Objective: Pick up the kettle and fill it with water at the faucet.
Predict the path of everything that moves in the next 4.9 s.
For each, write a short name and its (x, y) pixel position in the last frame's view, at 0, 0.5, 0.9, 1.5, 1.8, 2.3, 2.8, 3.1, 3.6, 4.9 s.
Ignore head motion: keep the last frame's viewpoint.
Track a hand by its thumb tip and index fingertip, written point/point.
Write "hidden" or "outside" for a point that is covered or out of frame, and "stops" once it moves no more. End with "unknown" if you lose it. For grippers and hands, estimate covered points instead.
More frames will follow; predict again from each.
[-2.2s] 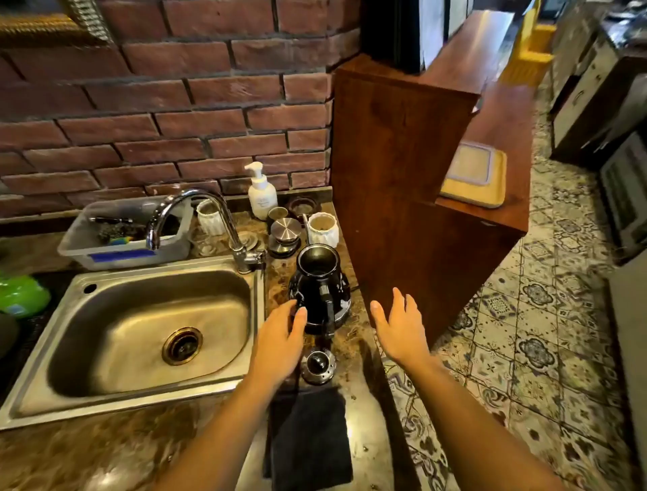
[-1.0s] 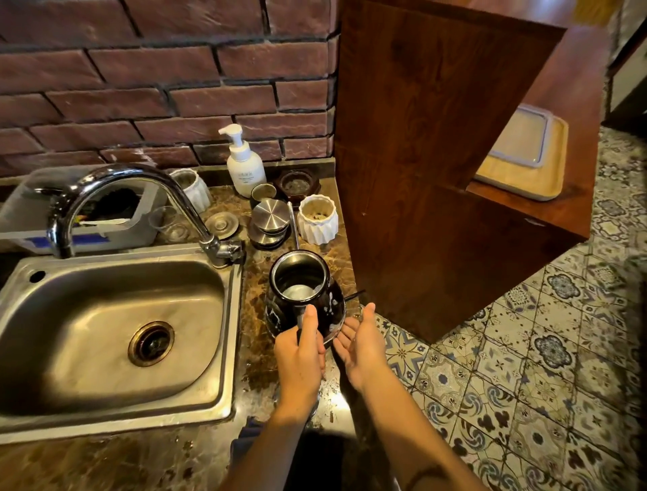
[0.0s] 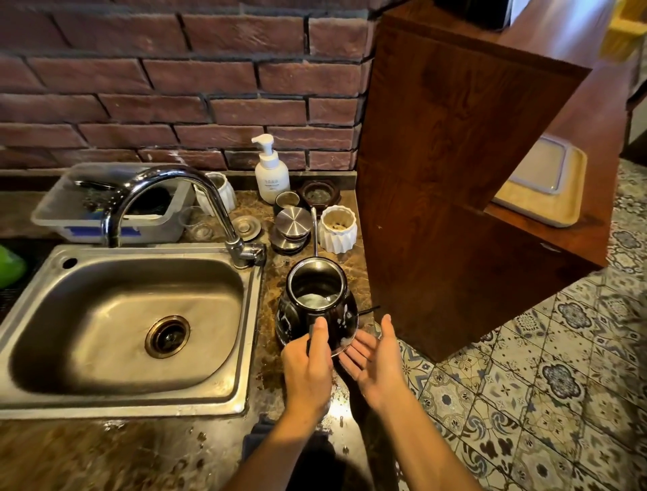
black gooseneck kettle: (316, 303) (280, 332) (210, 386) outside outside outside outside (17, 338) (44, 303) (62, 291)
left hand: (325, 323)/(329, 367) (287, 353)/(296, 404) (223, 405)/(235, 469) outside outside outside outside (34, 343)/(51, 400) (74, 303)/(69, 351) (79, 284)/(64, 339)
right hand: (382, 316)/(347, 331) (362, 338)/(325, 351) (335, 367)/(295, 377) (221, 434)/(192, 434) (111, 481)/(88, 475) (46, 469)/(41, 466) (139, 370)/(104, 387) (161, 346)/(131, 361) (203, 300)/(213, 306) (275, 257)/(271, 260)

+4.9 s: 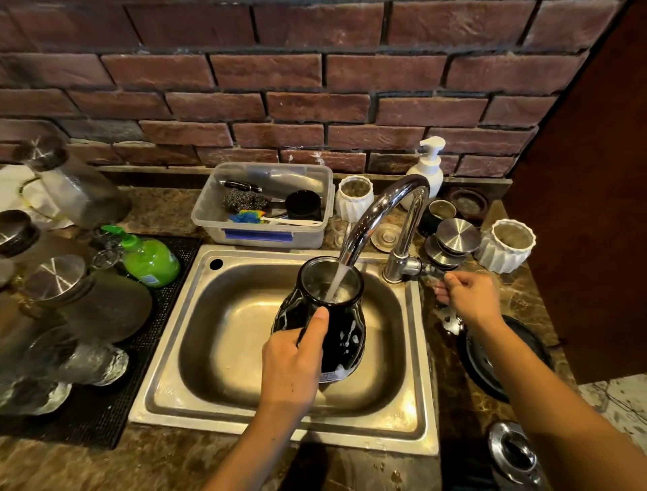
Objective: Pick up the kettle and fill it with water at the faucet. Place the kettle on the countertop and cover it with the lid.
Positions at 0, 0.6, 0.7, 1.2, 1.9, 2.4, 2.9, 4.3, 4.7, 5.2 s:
black gooseneck kettle: (321, 318) (319, 331) (320, 331) (322, 325) (326, 322) (329, 321) (333, 320) (326, 327) (315, 339) (296, 381)
left hand: (324, 308)/(318, 371) (322, 324)/(319, 386) (321, 324)/(322, 387) (323, 318)/(317, 373) (330, 316)/(320, 369) (331, 316)/(326, 368) (335, 321)/(322, 373) (326, 334)/(322, 383) (314, 351)/(322, 410) (293, 401)/(302, 475)
right hand: (450, 276)/(441, 279) (451, 280)/(443, 276) (450, 280)/(445, 274) (450, 275)/(445, 272) (450, 276)/(444, 273) (449, 275)/(444, 272) (449, 276)/(444, 273) (413, 316)/(408, 306) (378, 359)/(372, 347) (361, 400)/(347, 380)

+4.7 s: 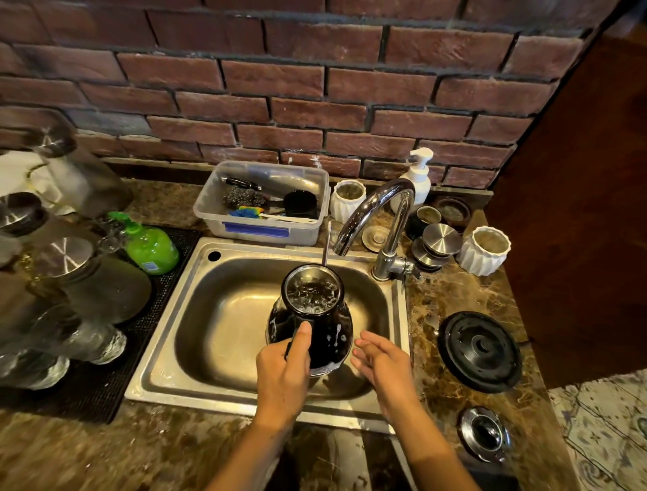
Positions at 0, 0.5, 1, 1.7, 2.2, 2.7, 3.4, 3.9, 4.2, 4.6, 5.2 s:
black gooseneck kettle: (309, 319) (295, 341) (267, 374) (249, 439) (252, 479) (259, 481) (253, 485) outside stops
left hand: (309, 328)/(313, 380) (289, 365)/(294, 429) (244, 423)/outside outside outside outside outside outside outside outside (476, 422)/(477, 449)
right hand: (364, 346)/(359, 335) (348, 380)/(335, 362) (319, 417)/(312, 393) (300, 490)/(297, 466) outside outside outside outside outside (463, 481)/(452, 467) (503, 450)/(502, 425)

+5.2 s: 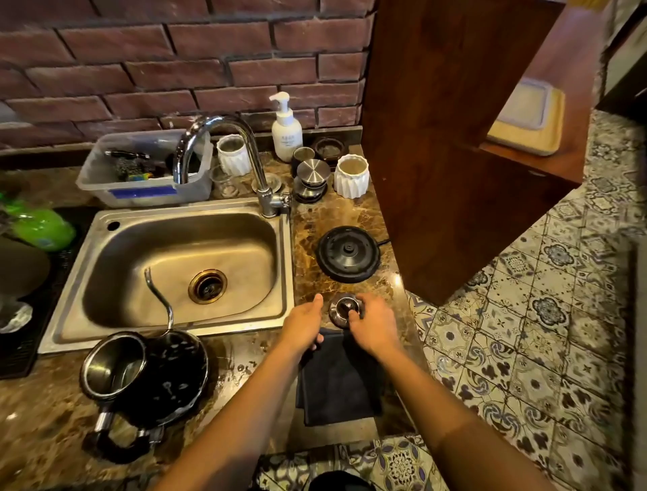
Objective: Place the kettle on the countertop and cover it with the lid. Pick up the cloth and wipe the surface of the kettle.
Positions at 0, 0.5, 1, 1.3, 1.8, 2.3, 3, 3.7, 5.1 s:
round steel kettle lid with black knob: (346, 310) (345, 307) (330, 309) (304, 318) (229, 333) (119, 357) (88, 369) (86, 368) (108, 376)
left hand: (320, 293)/(326, 314) (327, 288)/(337, 309) (304, 299)/(316, 311) (282, 324)/(292, 320) (203, 357)/(212, 338) (85, 386)/(97, 366) (64, 402)/(79, 376) (78, 391)/(79, 350) (231, 419)/(241, 392)
right hand: (350, 312)/(354, 298) (344, 308)/(348, 300) (335, 307)/(334, 298) (312, 314)/(310, 305) (237, 332)/(235, 318) (128, 354)/(126, 336) (101, 364)/(102, 347) (102, 383)/(115, 347) (274, 397)/(275, 382)

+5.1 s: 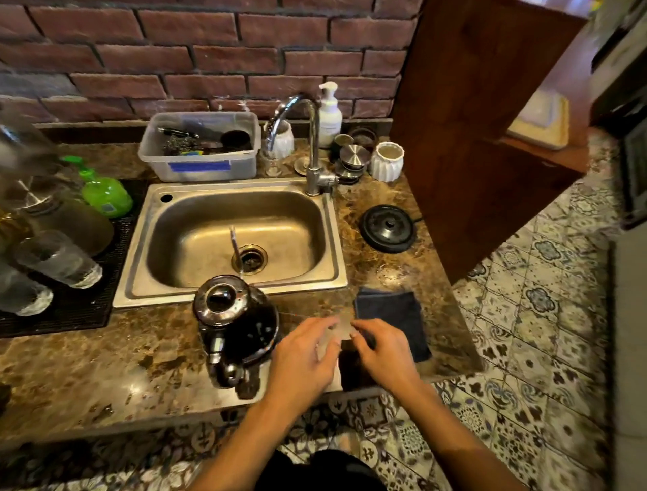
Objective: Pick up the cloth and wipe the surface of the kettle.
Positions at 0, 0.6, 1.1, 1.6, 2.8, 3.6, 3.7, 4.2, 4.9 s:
dark folded cloth: (394, 319) (390, 322) (400, 317) (377, 319) (261, 322) (266, 332) (263, 324) (272, 324) (274, 321)
left hand: (338, 338)/(340, 320) (411, 358)/(411, 343) (409, 328)/(405, 318) (372, 309)/(372, 302) (243, 259)/(249, 280) (235, 255)/(252, 265) (236, 255)/(253, 266) (234, 255)/(249, 263) (237, 255)/(245, 269)
right hand: (353, 334)/(351, 324) (435, 376)/(426, 359) (423, 319)/(416, 312) (386, 305)/(379, 304) (257, 313)/(258, 294) (251, 337)/(268, 309) (248, 332)/(261, 299) (260, 326)/(270, 297) (265, 328)/(275, 298)

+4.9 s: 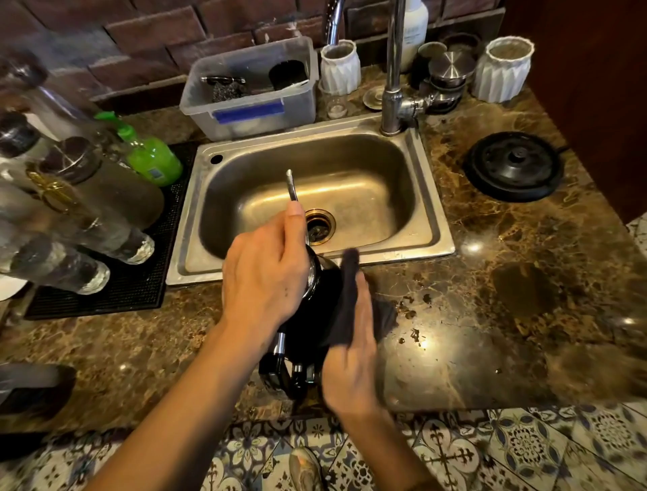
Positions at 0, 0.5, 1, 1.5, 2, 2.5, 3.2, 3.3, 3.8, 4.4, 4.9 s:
dark folded cloth: (354, 304) (333, 262) (327, 260) (339, 323) (309, 209) (137, 195) outside (42, 275) (195, 312) (256, 308) (270, 305)
left hand: (294, 201)/(309, 229) (285, 200)/(305, 216) (285, 201)/(305, 217) (283, 201)/(303, 218) (269, 190)/(254, 161) outside outside outside (195, 356)/(187, 350) (231, 285)/(249, 254) (257, 289)/(266, 263)
right hand: (343, 314)/(354, 271) (337, 264)/(323, 253) (318, 253)/(303, 245) (311, 340)/(345, 298) (322, 184)/(297, 192) outside/(42, 68) (75, 195)/(54, 181) (109, 215)/(90, 202) (225, 253)/(216, 260) (223, 260)/(219, 243) (245, 241)/(228, 204)

